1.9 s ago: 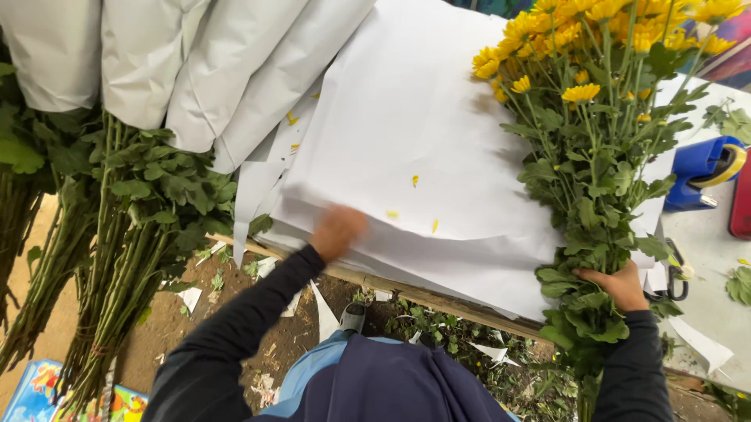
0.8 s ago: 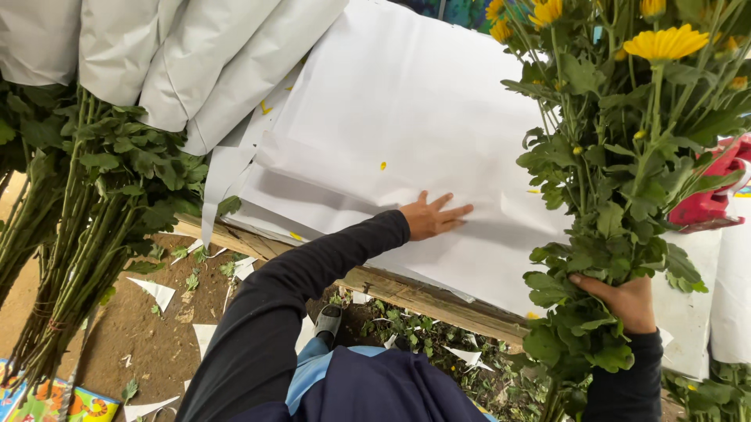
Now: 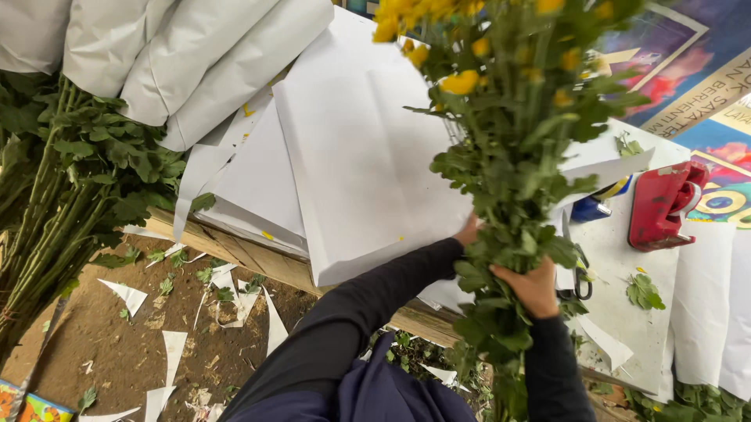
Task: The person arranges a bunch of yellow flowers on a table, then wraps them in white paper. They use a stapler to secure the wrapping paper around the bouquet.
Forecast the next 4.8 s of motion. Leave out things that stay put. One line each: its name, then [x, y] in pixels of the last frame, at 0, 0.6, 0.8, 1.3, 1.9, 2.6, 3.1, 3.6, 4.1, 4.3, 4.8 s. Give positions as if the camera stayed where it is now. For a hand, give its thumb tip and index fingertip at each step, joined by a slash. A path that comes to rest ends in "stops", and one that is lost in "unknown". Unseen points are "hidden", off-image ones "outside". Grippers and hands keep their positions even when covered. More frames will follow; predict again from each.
bunch of yellow flowers: [510, 152] [472, 146] [436, 162] [417, 147] [358, 169] [400, 100] [396, 181] [402, 193] [403, 171] [423, 165] [434, 179]
white wrapping paper sheet: [393, 170] [392, 174] [465, 164] [484, 139] [467, 160] [454, 138] [410, 155] [419, 163] [409, 142] [415, 135] [436, 137]
left hand: [499, 245]/[498, 215] [339, 287]/[358, 270] [373, 299]/[386, 282] [471, 208]/[476, 210] [426, 238]/[425, 224] [447, 197]/[433, 172] [425, 148]/[408, 136] [393, 107]/[382, 97] [537, 172]/[525, 168] [558, 155]/[543, 150] [547, 141]/[554, 135]
right hand: [488, 274]/[510, 252] [468, 270]/[488, 250] [450, 278]/[465, 258] [454, 291]/[482, 290] [418, 285]/[427, 233] [445, 272]/[461, 216] [470, 277]/[461, 226] [469, 283]/[483, 239] [463, 280]/[483, 247] [479, 271]/[490, 240] [471, 273]/[510, 242]

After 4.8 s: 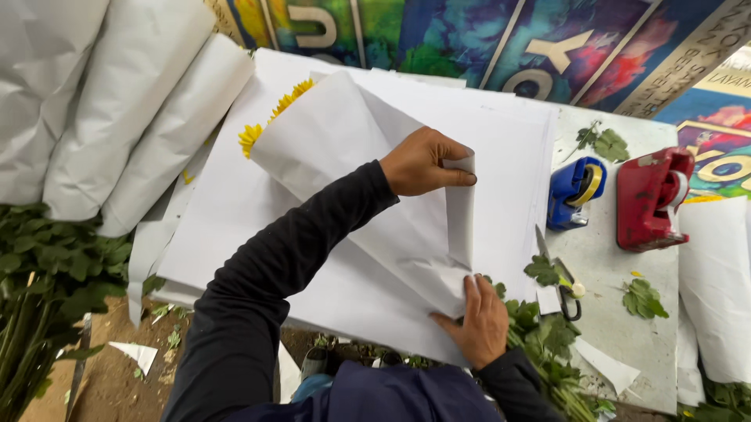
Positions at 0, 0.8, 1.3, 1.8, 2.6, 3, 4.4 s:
bunch of yellow flowers: [381, 223] [402, 227] [395, 229] [383, 222] [373, 227] [374, 229] [394, 222]
white wrapping paper sheet: [364, 188] [369, 192] [361, 194] [352, 191] [342, 196] [344, 198] [362, 196]
green stapler: [570, 285] [570, 285] [570, 285] [570, 285] [570, 285] [570, 285] [488, 236]
left hand: [474, 184]/[481, 175] [447, 177]/[432, 188] [424, 194]/[439, 134] [411, 264]/[440, 229] [417, 241]/[442, 218] [413, 238]/[419, 229] [430, 214]/[417, 211]
right hand: [437, 318]/[471, 282] [454, 293]/[479, 245] [448, 243]/[465, 222] [415, 293]/[434, 233] [435, 246]/[421, 233] [418, 245]/[424, 243] [469, 252]/[489, 231]

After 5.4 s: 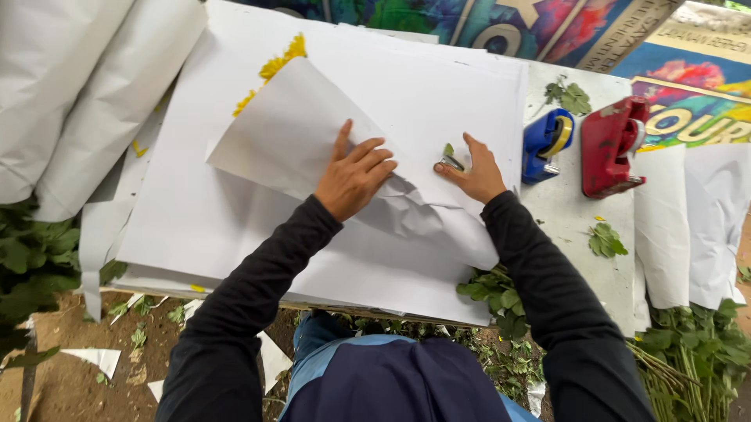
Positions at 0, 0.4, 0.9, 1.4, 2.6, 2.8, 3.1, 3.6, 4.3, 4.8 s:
bunch of yellow flowers: [375, 193] [380, 209] [373, 213] [367, 213] [353, 257] [350, 263] [331, 263] [320, 268] [308, 276] [313, 280]
white wrapping paper sheet: [334, 164] [347, 184] [341, 189] [332, 186] [329, 235] [326, 247] [305, 249] [301, 257] [279, 273] [284, 279]
left hand: [394, 176]/[395, 171] [398, 222]/[373, 218] [375, 224]/[360, 209] [386, 211]/[378, 192] [357, 231]/[324, 218] [334, 239]/[316, 213] [241, 203]/[208, 187] [208, 193]/[210, 206] [212, 189]/[219, 205] [213, 190]/[221, 205]
right hand: [445, 168]/[473, 140] [552, 154]/[559, 165] [546, 192]/[547, 194] [463, 236]/[464, 207] [566, 162]/[565, 160] [543, 189]/[547, 185] [545, 187]/[549, 181] [320, 234]/[304, 228] [279, 259]/[267, 258] [267, 267]/[209, 225]

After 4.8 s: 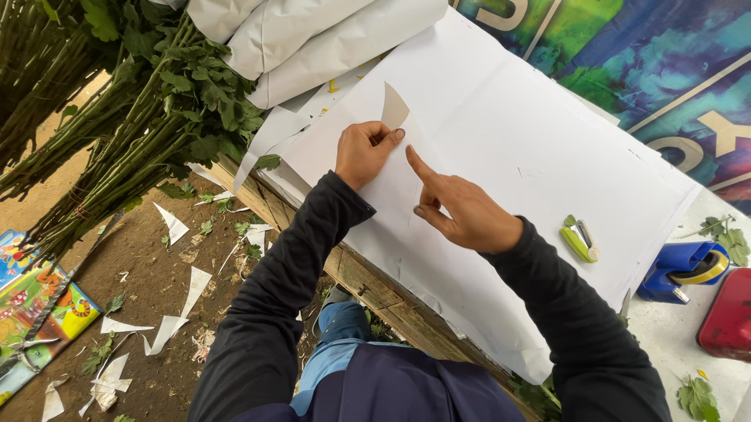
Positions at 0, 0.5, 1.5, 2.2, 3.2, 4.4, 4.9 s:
bunch of yellow flowers: [428, 252] [427, 252] [398, 248] [445, 338] [483, 331] [560, 325] [574, 320]
white wrapping paper sheet: [417, 234] [415, 234] [405, 242] [563, 304] [575, 288] [643, 288] [663, 281]
left hand: [401, 138]/[396, 153] [406, 140]/[397, 153] [291, 265]/[337, 233] outside/[387, 404] outside/[410, 414] [494, 348]/[485, 339] [521, 350]/[503, 345]
right hand: [420, 216]/[406, 159] [411, 200]/[434, 140] [461, 384]/[489, 303] [392, 387]/[409, 345] [408, 404]/[436, 358] [648, 333]/[639, 306] [658, 324]/[656, 289]

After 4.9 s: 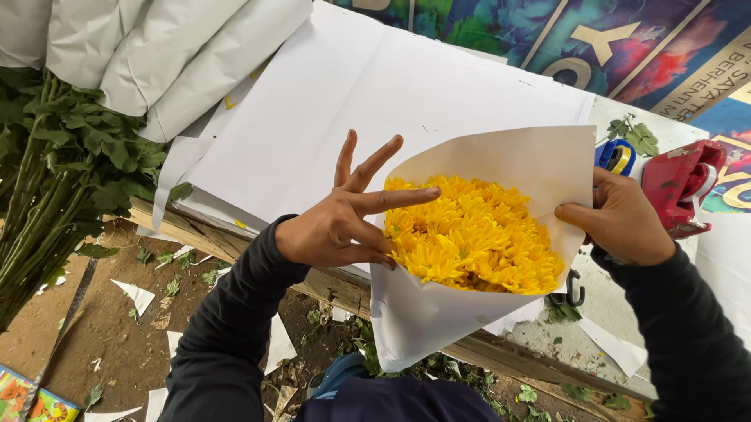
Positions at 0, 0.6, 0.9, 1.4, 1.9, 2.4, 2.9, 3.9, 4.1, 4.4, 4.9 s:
bunch of yellow flowers: [469, 237] [463, 242] [461, 245] [463, 277] [466, 254] [470, 256] [470, 281] [440, 362] [427, 354] [423, 346] [420, 344]
white wrapping paper sheet: [528, 170] [531, 179] [525, 179] [490, 158] [489, 137] [491, 148] [495, 165] [443, 274] [432, 267] [435, 261] [436, 255]
black-handled scissors: [571, 281] [571, 281] [571, 281] [571, 281] [571, 281] [571, 281] [571, 281] [567, 273] [578, 284] [569, 323] [521, 380]
left hand: [400, 273]/[392, 277] [366, 207]/[370, 208] [345, 214]/[363, 193] [441, 342]/[385, 263] [404, 306]/[383, 220] [381, 266]/[374, 250] [386, 267]/[385, 266] [447, 375]/[437, 360] [476, 383]/[476, 344] [490, 398]/[493, 346] [496, 385]/[481, 349]
right hand: [558, 219]/[549, 188] [572, 217]/[580, 162] [586, 215]/[602, 178] [504, 285]/[479, 272] [582, 276]/[569, 233] [508, 359]/[523, 351] [497, 383]/[489, 390] [557, 301]/[575, 288] [569, 299]/[589, 290] [571, 365]/[584, 335] outside/[550, 401]

